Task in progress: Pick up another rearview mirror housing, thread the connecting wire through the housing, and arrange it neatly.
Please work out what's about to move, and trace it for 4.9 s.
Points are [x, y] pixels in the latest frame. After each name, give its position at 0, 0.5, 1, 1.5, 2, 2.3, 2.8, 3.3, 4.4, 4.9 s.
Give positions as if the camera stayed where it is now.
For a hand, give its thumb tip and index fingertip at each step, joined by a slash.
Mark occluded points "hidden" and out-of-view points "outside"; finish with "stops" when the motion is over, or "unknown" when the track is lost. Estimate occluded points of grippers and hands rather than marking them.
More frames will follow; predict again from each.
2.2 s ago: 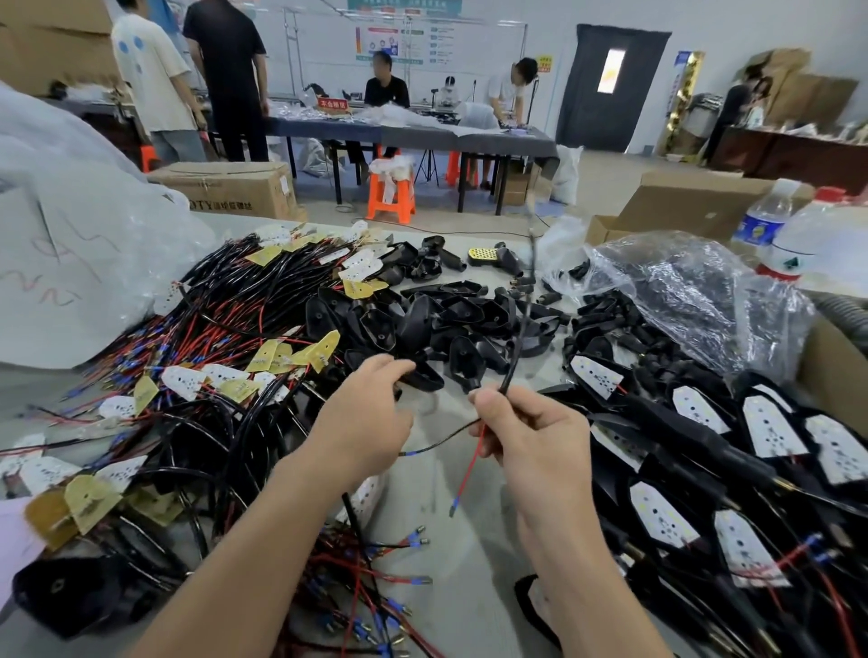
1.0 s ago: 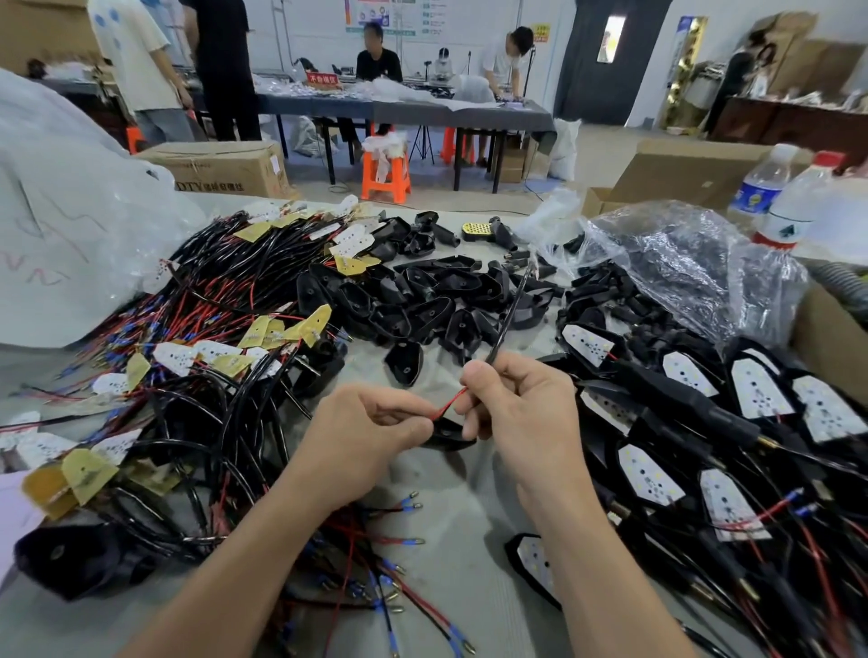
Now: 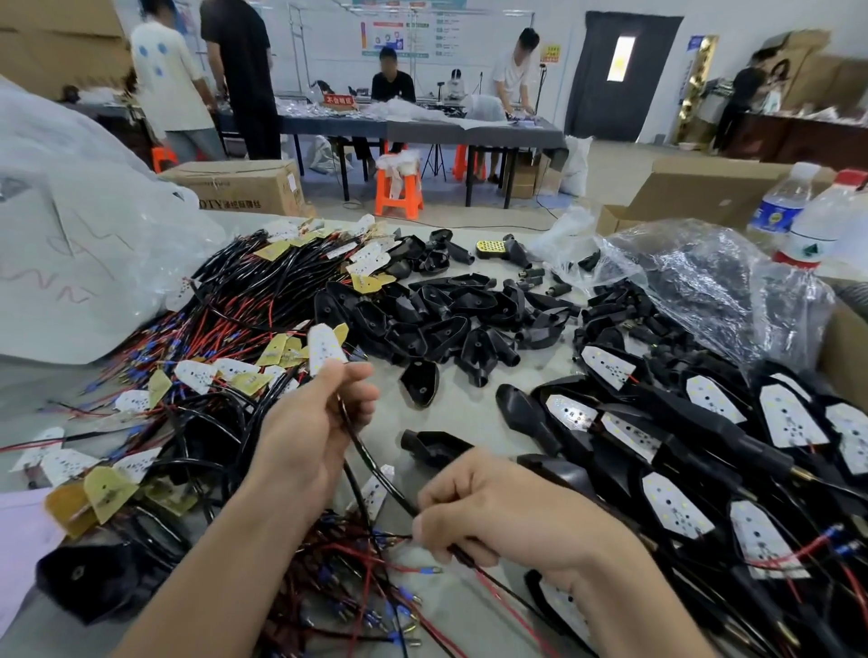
black sleeved wire with white and yellow LED board: [384, 482] [389, 518] [370, 525] [464, 397] [555, 371] [551, 372] [552, 372] [513, 380] [363, 362] [340, 374]
black plastic mirror housing: [438, 449] [438, 449] [438, 449] [438, 449] [473, 455] [476, 432] [466, 390] [478, 429] [579, 368] [523, 414]
left hand: [334, 362]/[373, 374] [296, 349]/[324, 358] [315, 355]/[355, 365] [376, 380]/[401, 383] [431, 457]/[456, 438] [423, 433]/[434, 411] [411, 411]/[412, 375] [430, 430]/[437, 394] [287, 382]/[281, 349] [435, 425]/[447, 381]
right hand: [415, 532]/[448, 558] [449, 607]/[465, 615] [383, 525]/[385, 530] [450, 426]/[442, 436] [541, 374]/[531, 386] [527, 383]/[515, 389] [520, 386]/[510, 386] [469, 408]/[469, 395] [565, 353]/[571, 349] [489, 424]/[477, 378]

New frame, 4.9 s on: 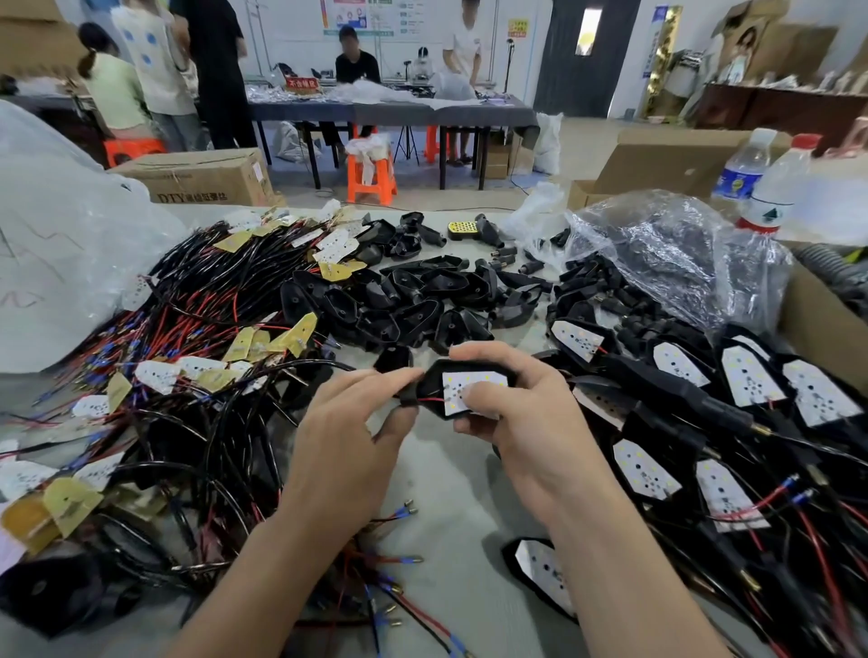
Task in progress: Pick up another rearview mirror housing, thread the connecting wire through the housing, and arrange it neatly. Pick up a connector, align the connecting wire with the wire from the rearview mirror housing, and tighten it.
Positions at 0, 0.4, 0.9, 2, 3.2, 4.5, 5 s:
black sleeved wire with white and yellow LED board: [305, 364] [359, 417] [371, 464] [354, 416] [427, 439] [454, 544] [453, 551]
black plastic mirror housing: [468, 387] [466, 398] [426, 574] [433, 640] [548, 632] outside outside
left hand: [408, 408]/[418, 364] [342, 368]/[347, 399] [386, 421]/[417, 414] [277, 343]/[335, 363] [368, 381]/[387, 374] [416, 424]/[409, 419] [422, 419]/[414, 426]
right hand: [459, 403]/[445, 358] [467, 404]/[459, 363] [424, 386]/[419, 440] [407, 466]/[400, 483] [437, 465]/[415, 469] [632, 331]/[640, 334] [653, 319]/[648, 332]

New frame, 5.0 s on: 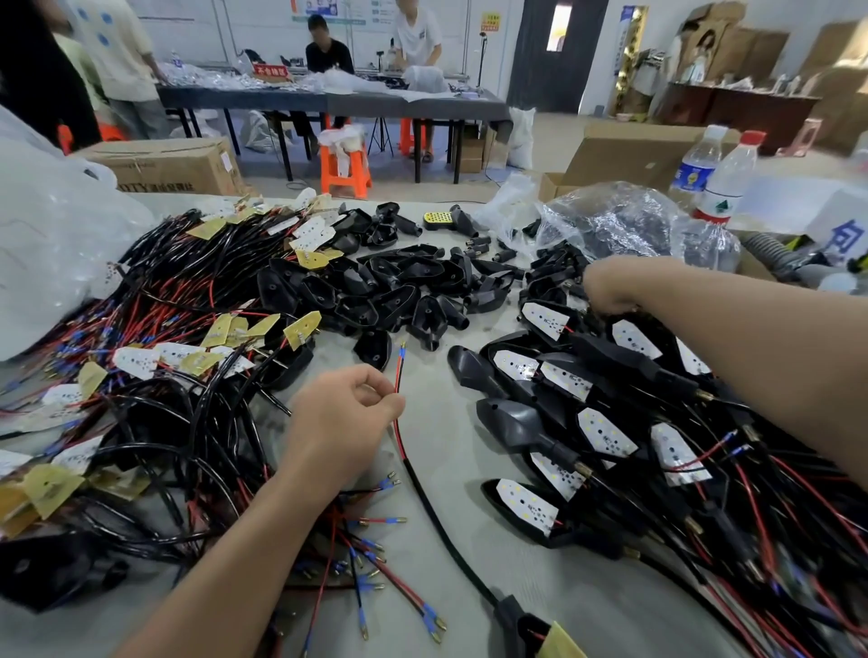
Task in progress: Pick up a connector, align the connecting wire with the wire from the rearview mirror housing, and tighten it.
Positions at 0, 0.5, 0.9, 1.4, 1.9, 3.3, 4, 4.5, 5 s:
black sleeved wire with white and yellow LED board: [433, 518] [416, 523] [409, 528] [404, 531] [400, 526] [406, 536] [427, 512] [438, 504] [418, 519]
black plastic mirror housing: [529, 636] [519, 635] [505, 630] [512, 636] [509, 622] [513, 634] [511, 626] [513, 621] [502, 631]
black connector stem with threaded metal tip: hidden [462, 314] [463, 356] [466, 355] [462, 358] [465, 357] [458, 358] [442, 389] [435, 391]
left hand: [401, 397]/[394, 403] [400, 392]/[409, 379] [387, 396]/[401, 377] [403, 402]/[421, 382] [395, 382]/[405, 376] [407, 393]/[412, 381] [434, 399]/[417, 362] [431, 421]/[429, 425] [390, 385]/[397, 370]
right hand: [616, 302]/[611, 314] [441, 311]/[437, 304] [455, 348]/[455, 334] [467, 350]/[466, 337] [461, 355]/[457, 341] [467, 358]/[463, 338] [458, 358]/[454, 340] [434, 374]/[424, 381] [453, 362]/[426, 361]

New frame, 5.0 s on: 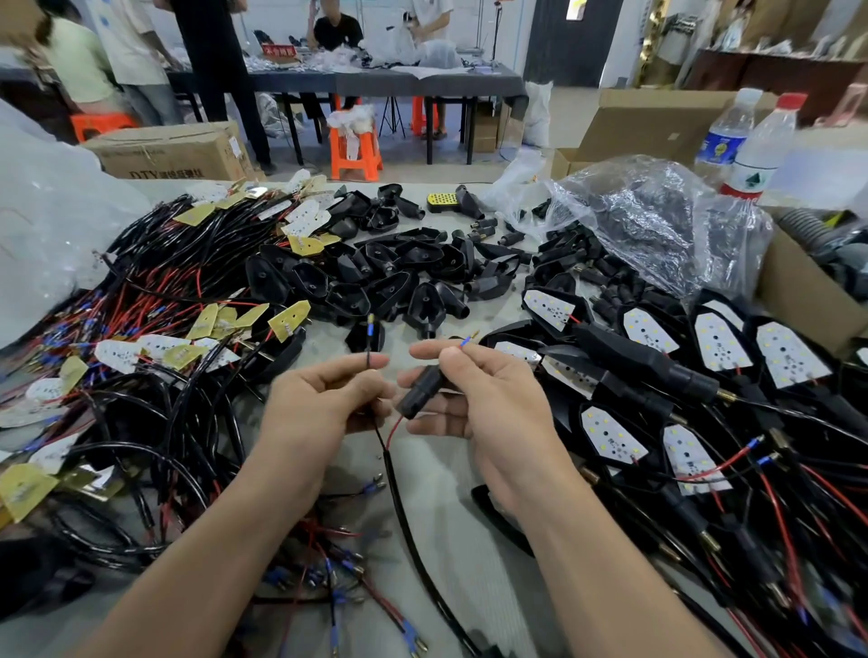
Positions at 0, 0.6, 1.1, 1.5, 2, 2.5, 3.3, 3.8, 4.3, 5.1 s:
black sleeved wire with white and yellow LED board: [404, 526] [432, 507] [428, 507] [433, 505] [438, 498] [437, 490] [428, 494] [427, 501] [419, 523] [498, 408]
black plastic mirror housing: [491, 653] [489, 633] [489, 638] [489, 633] [487, 621] [491, 624] [492, 628] [500, 631] [504, 648] [380, 645]
black connector stem with threaded metal tip: [423, 388] [448, 364] [440, 368] [439, 365] [433, 368] [447, 360] [432, 365] [430, 368] [426, 371] [458, 460]
left hand: [378, 380]/[386, 365] [394, 396]/[377, 428] [384, 383]/[383, 410] [409, 415]/[404, 424] [413, 399]/[416, 397] [405, 375]/[395, 364] [385, 379]/[384, 375] [396, 388]/[388, 386] [419, 398]/[409, 412] [464, 469]/[451, 500]
right hand: [444, 356]/[413, 355] [475, 342]/[447, 342] [468, 347]/[439, 346] [468, 347]/[442, 346] [457, 353]/[436, 346] [477, 348]/[467, 336] [458, 344]/[452, 345] [454, 346]/[442, 352] [450, 349]/[437, 347] [594, 300]/[580, 299]

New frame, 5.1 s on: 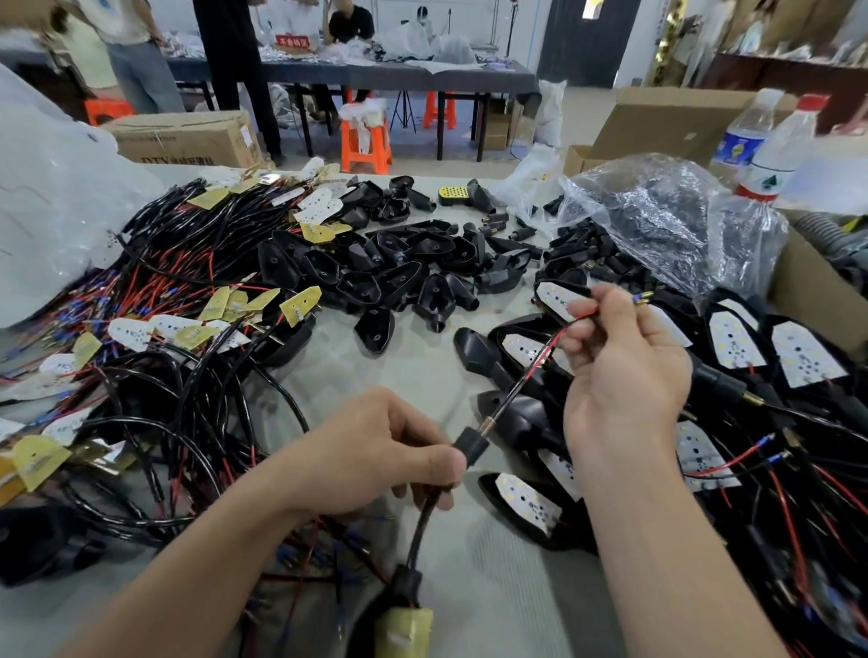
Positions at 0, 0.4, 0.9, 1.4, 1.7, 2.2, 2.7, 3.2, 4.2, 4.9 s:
black sleeved wire with white and yellow LED board: [509, 397] [461, 342] [498, 317] [612, 302] [608, 295] [554, 297] [553, 317] [608, 293] [568, 331] [594, 384]
black plastic mirror housing: [385, 624] [399, 579] [407, 536] [435, 457] [413, 414] [409, 411] [402, 409] [431, 346] [381, 380] [377, 339]
black connector stem with threaded metal tip: [468, 446] [435, 389] [444, 399] [496, 345] [489, 356] [461, 370] [443, 375] [485, 330] [434, 354] [449, 345]
left hand: [473, 455]/[459, 485] [432, 394]/[441, 427] [439, 403]/[447, 439] [430, 436]/[453, 391] [416, 378]/[456, 379] [414, 376]/[431, 372] [409, 375]/[423, 369] [426, 401]/[410, 342] [395, 369]/[402, 355] [355, 347]/[397, 349]
right hand: [607, 294]/[594, 292] [459, 345]/[440, 343] [469, 332]/[451, 340] [517, 309]/[508, 322] [499, 313]/[503, 348] [475, 333]/[475, 346] [450, 366]/[454, 353] [492, 328]/[502, 313] [441, 353]/[435, 348] [436, 355]/[432, 304]

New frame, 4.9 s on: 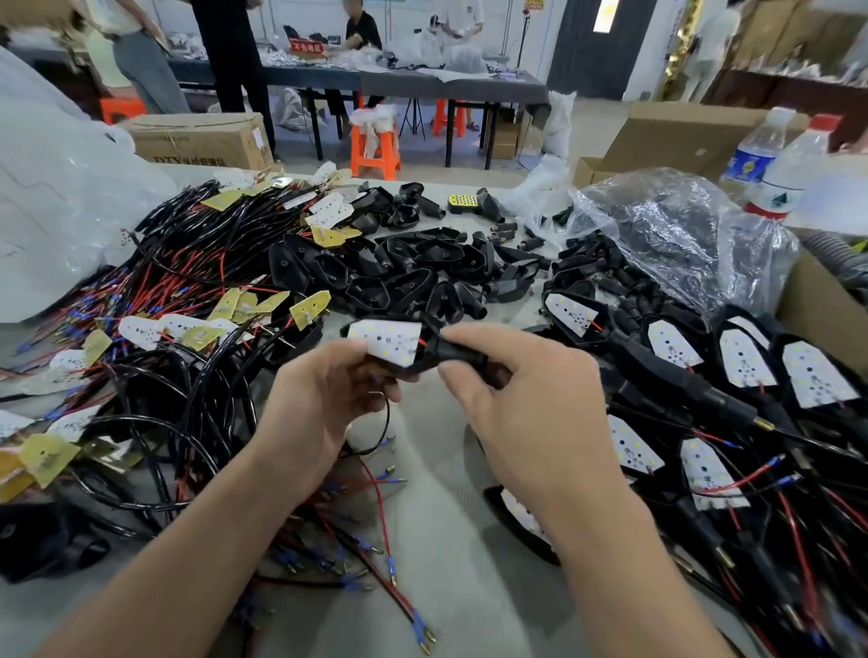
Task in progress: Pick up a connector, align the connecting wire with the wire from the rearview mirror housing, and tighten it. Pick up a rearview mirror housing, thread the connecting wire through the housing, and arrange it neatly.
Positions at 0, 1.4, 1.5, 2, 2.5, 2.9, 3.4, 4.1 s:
black sleeved wire with white and yellow LED board: [610, 400] [756, 425] [756, 425] [756, 425] hidden hidden hidden hidden
black plastic mirror housing: [389, 346] [533, 357] [540, 360] [540, 360] hidden hidden hidden hidden
black connector stem with threaded metal tip: [461, 354] [595, 383] [603, 385] [603, 385] hidden hidden hidden hidden
black sleeved wire with white and yellow LED board: [279, 339] [285, 333] [283, 332] [322, 351] [475, 310] [543, 317] [562, 324] [589, 315]
black plastic mirror housing: [382, 334] [382, 334] [382, 334] [382, 334] [382, 334] [382, 334] [382, 330] [361, 347]
left hand: [364, 353]/[405, 356] [307, 383]/[286, 331] [302, 387]/[288, 327] [324, 320]/[341, 293] [389, 378]/[401, 393] [397, 400]/[408, 409] [392, 328]/[358, 315] [359, 354]/[367, 314]
right hand: [446, 363]/[444, 312] [513, 352]/[504, 332] [442, 374]/[432, 358] [355, 379]/[341, 384] [510, 300]/[486, 303] [460, 331]/[449, 328] [452, 365]/[440, 363] [493, 328]/[489, 322]

